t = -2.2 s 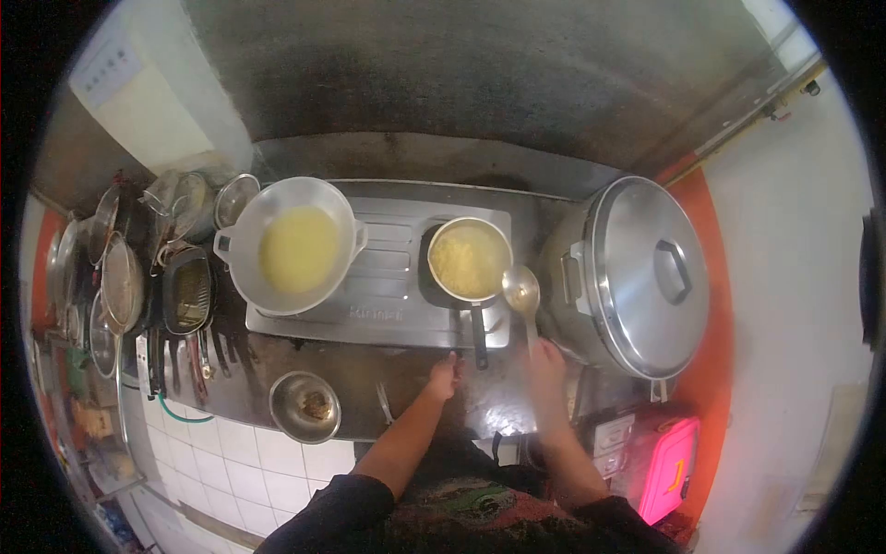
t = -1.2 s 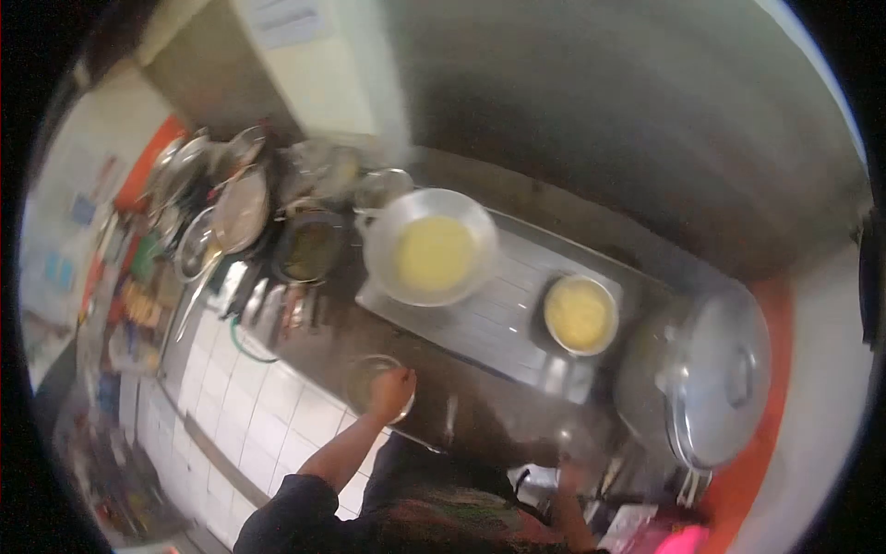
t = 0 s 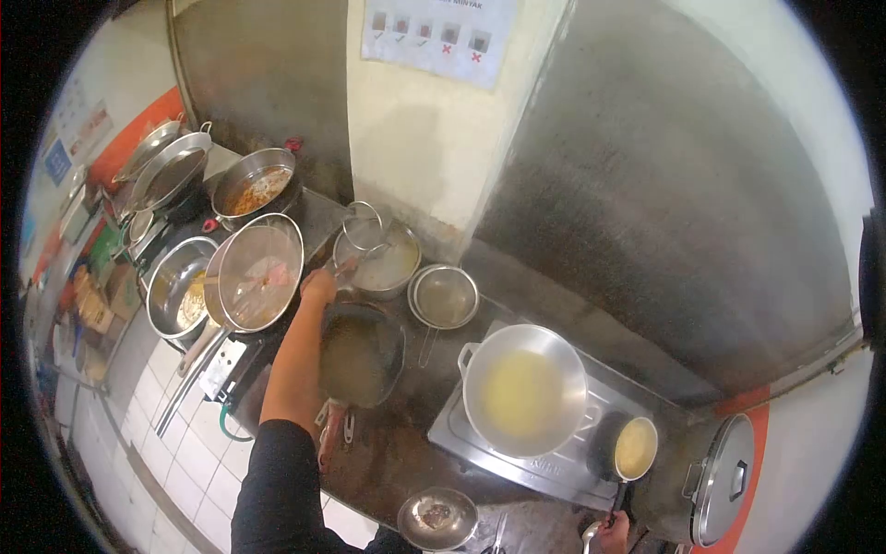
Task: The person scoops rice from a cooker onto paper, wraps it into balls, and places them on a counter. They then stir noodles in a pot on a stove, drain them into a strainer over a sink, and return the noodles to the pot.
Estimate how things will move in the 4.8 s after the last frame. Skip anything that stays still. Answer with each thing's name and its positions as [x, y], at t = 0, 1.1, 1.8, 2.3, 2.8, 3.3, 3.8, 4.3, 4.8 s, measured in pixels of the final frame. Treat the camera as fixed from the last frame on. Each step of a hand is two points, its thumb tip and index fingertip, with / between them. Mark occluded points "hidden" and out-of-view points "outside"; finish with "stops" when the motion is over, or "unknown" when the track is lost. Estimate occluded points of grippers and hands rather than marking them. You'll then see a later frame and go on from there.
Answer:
small saucepan with black handle: [633, 449] [642, 460] [581, 548] outside hidden hidden hidden hidden hidden
small wire mesh strainer: [363, 227] [347, 547] outside hidden hidden hidden hidden hidden hidden
yellow noodles: [634, 449] [636, 451] [574, 535] outside [115, 521] hidden hidden hidden hidden
left hand: [329, 286]/[326, 284] outside unknown
right hand: [604, 520]/[606, 514] [617, 503]/[614, 510] outside outside unknown

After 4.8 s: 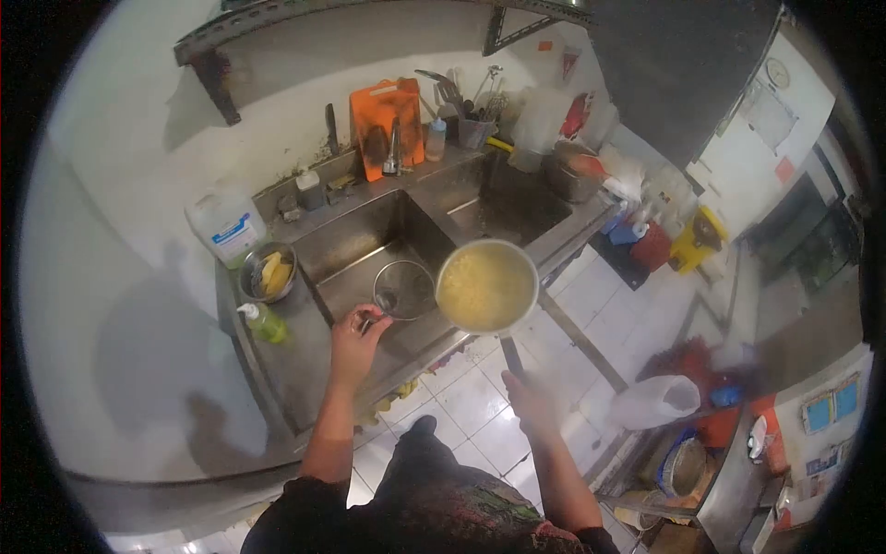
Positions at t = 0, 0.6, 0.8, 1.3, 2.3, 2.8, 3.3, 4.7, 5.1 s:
small saucepan with black handle: [487, 287] [428, 216] [408, 221] [392, 223] [449, 249] [434, 254] [440, 266] [482, 285] [605, 471]
small wire mesh strainer: [404, 289] [399, 243] [390, 244] [372, 248] [347, 262] [343, 251] [349, 251] [473, 275] [619, 497]
yellow noodles: [485, 289] [414, 231] [396, 245] [370, 256] [344, 272] [342, 259] [346, 257] [469, 273] [618, 496]
left hand: [387, 322]/[379, 315] [387, 247]/[380, 246] [379, 248]/[373, 246] [358, 261]/[353, 259] [336, 284]/[333, 283] [335, 274]/[331, 272] [339, 269]/[335, 266] [422, 320]/[416, 307] [553, 512]/[563, 507]
right hand: [506, 374]/[508, 387] [456, 277]/[467, 285] [445, 283]/[455, 290] [436, 292]/[443, 290] [454, 321]/[461, 331] [439, 335]/[446, 339] [445, 341]/[453, 346] [474, 363]/[471, 366] [545, 530]/[543, 532]

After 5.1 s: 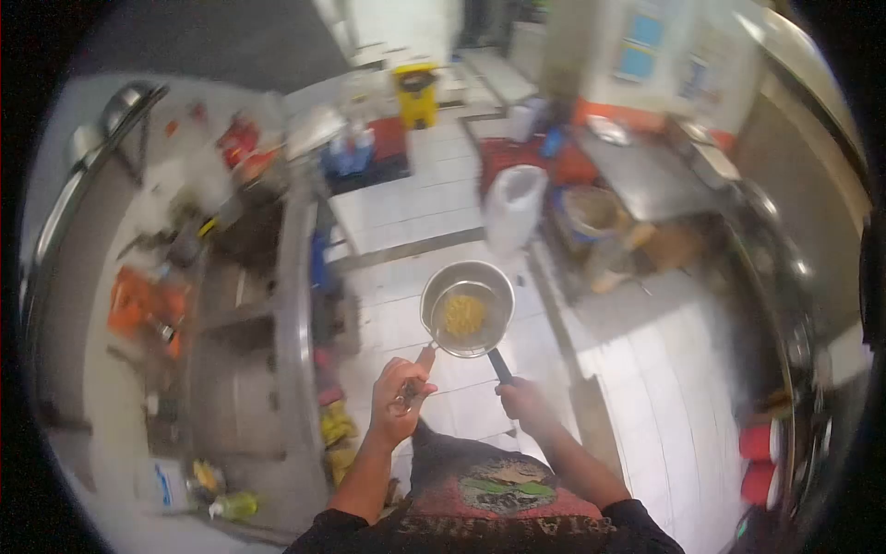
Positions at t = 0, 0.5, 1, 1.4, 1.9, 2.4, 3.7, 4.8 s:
small saucepan with black handle: [468, 306] [700, 393] [759, 427] [785, 469] [802, 475] hidden hidden hidden
small wire mesh strainer: [464, 316] [748, 403] [796, 420] [805, 463] [813, 470] hidden [813, 467] hidden
yellow noodles: [462, 316] [710, 403] [767, 429] [785, 468] [802, 471] [811, 482] [797, 468] [806, 469]
left hand: [436, 388]/[425, 378] [702, 423]/[704, 415] [774, 422]/[777, 417] [798, 450]/[801, 447] [815, 452]/[813, 454] [823, 461]/[822, 461] [803, 459]/[805, 461] unknown
right hand: [497, 391]/[502, 393] [671, 453]/[672, 456] [731, 464]/[728, 464] [763, 485]/[760, 485] [788, 485]/[785, 486] [804, 489]/[801, 490] unknown

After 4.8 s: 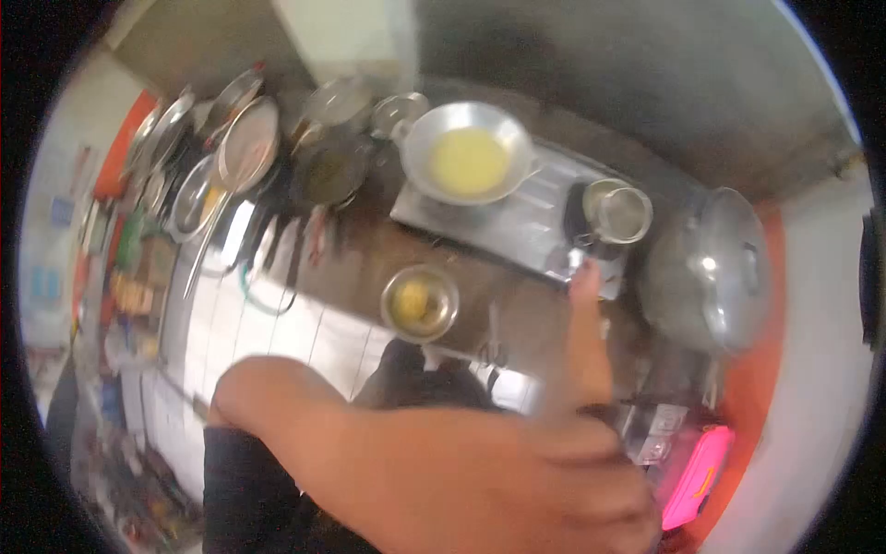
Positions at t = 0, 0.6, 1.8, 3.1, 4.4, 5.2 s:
metal serving spoon: [601, 338] [601, 338] [599, 335] [425, 416] outside outside
steel mixing bowl with seasoning: [419, 303] [419, 303] [419, 303] [433, 401] outside outside
yellow noodles: [411, 301] [411, 301] [411, 301] [413, 393] outside outside
left hand: [567, 534]/[610, 509] [577, 542]/[596, 536] [420, 335]/[424, 324] [393, 412]/[398, 397] outside outside
right hand: [586, 257]/[584, 262] [571, 265]/[569, 264] [593, 360]/[604, 358] [419, 451]/[432, 434] outside outside

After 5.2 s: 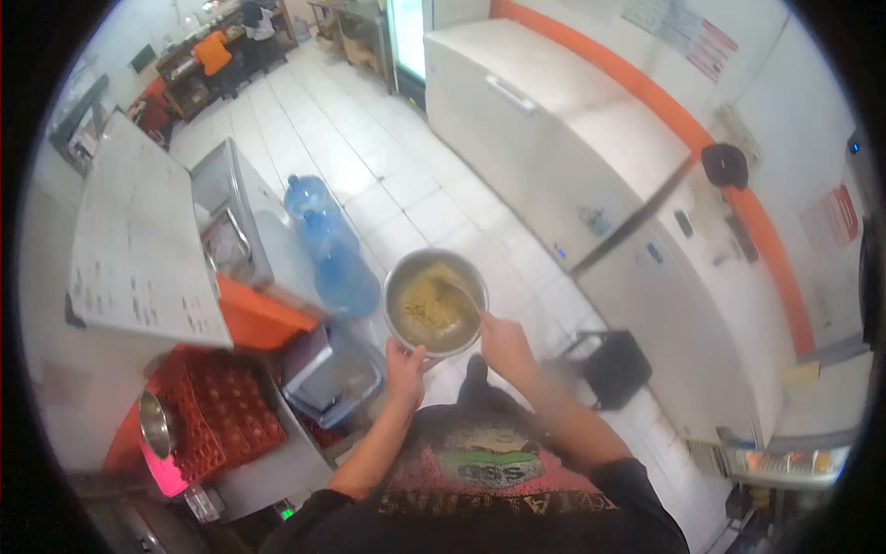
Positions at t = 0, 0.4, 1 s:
metal serving spoon: [451, 280] [439, 181] [375, 80]
steel mixing bowl with seasoning: [435, 302] [418, 198] [372, 101]
yellow noodles: [431, 306] [416, 176] [363, 74]
left hand: [421, 347]/[411, 337] [412, 227]/[401, 220] [362, 115]/[356, 114]
right hand: [480, 329]/[478, 329] [462, 185]/[458, 190] [397, 84]/[394, 86]

